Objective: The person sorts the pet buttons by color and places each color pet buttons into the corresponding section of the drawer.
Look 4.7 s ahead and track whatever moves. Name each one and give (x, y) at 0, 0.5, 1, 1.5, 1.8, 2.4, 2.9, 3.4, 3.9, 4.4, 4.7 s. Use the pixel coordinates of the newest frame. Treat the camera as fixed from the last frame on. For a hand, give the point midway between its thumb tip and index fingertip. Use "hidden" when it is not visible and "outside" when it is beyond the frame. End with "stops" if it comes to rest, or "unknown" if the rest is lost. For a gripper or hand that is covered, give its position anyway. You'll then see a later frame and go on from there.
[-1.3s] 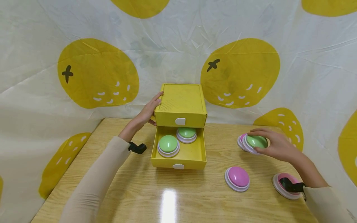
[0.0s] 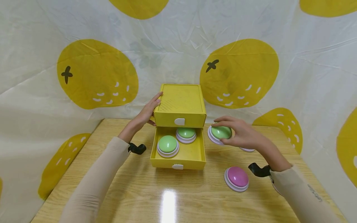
green pet button: (220, 134) (208, 136) (196, 141) (189, 145) (188, 147) stops
right hand: (220, 134) (208, 137) (197, 142) (188, 146) (188, 149) (188, 151) (189, 151) (190, 152) (191, 149) (189, 152) (187, 164)

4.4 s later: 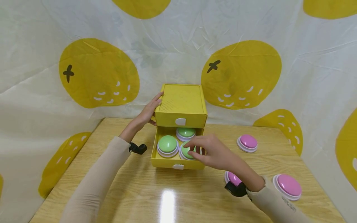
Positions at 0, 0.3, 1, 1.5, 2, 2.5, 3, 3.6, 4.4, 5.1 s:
green pet button: (190, 151) (190, 151) (190, 151) (190, 151) (190, 151) (190, 148) (190, 141) (190, 133) hidden hidden
yellow drawer with white tab: (178, 152) (178, 152) (178, 152) (178, 152) (179, 151) (178, 150) (178, 145) (179, 139) (180, 135) (180, 133)
right hand: (190, 153) (187, 165) (183, 170) (181, 171) (180, 170) (178, 165) (179, 156) (180, 145) (181, 135) (181, 134)

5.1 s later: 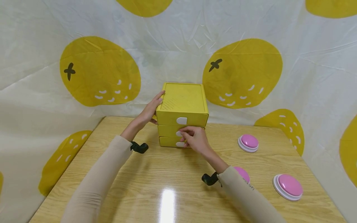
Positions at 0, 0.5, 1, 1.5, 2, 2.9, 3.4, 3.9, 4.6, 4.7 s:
yellow drawer with white tab: (181, 142) (181, 142) (181, 142) (181, 143) (181, 143) (180, 145) (180, 149) (180, 154) (178, 160) (178, 160)
right hand: (183, 133) (185, 139) (184, 145) (182, 146) (183, 146) (183, 150) (183, 158) (183, 168) (180, 181) (181, 181)

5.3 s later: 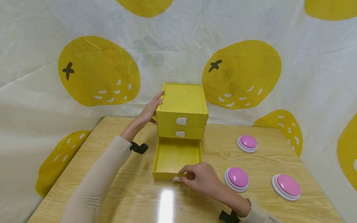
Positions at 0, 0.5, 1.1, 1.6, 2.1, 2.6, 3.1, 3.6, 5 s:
pink pet button: (247, 143) (247, 143) (247, 143) (247, 144) (247, 143) (247, 143) (244, 143) (232, 140) (183, 153)
right hand: (184, 178) (211, 154) (243, 136) (246, 143) (248, 144) (247, 145) (245, 144) (232, 143) (184, 159)

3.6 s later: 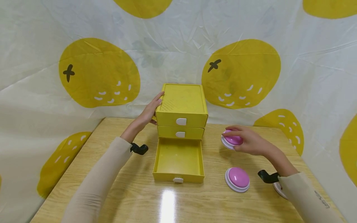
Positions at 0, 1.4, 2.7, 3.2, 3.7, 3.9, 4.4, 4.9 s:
pink pet button: (232, 139) (183, 153) (170, 160) stops
right hand: (233, 142) (184, 159) (170, 162) (169, 164) (169, 164) (169, 164) (176, 160) (198, 157)

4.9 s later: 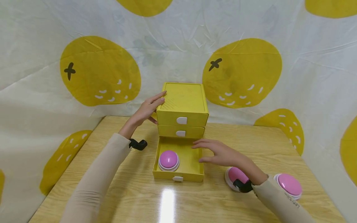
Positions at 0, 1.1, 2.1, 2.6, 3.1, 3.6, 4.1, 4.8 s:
pink pet button: (237, 178) (238, 178) (236, 175) (227, 164) (209, 155) (194, 152) (190, 152) (187, 152)
right hand: (198, 156) (239, 175) (237, 175) (228, 163) (210, 155) (195, 152) (190, 151) (187, 152)

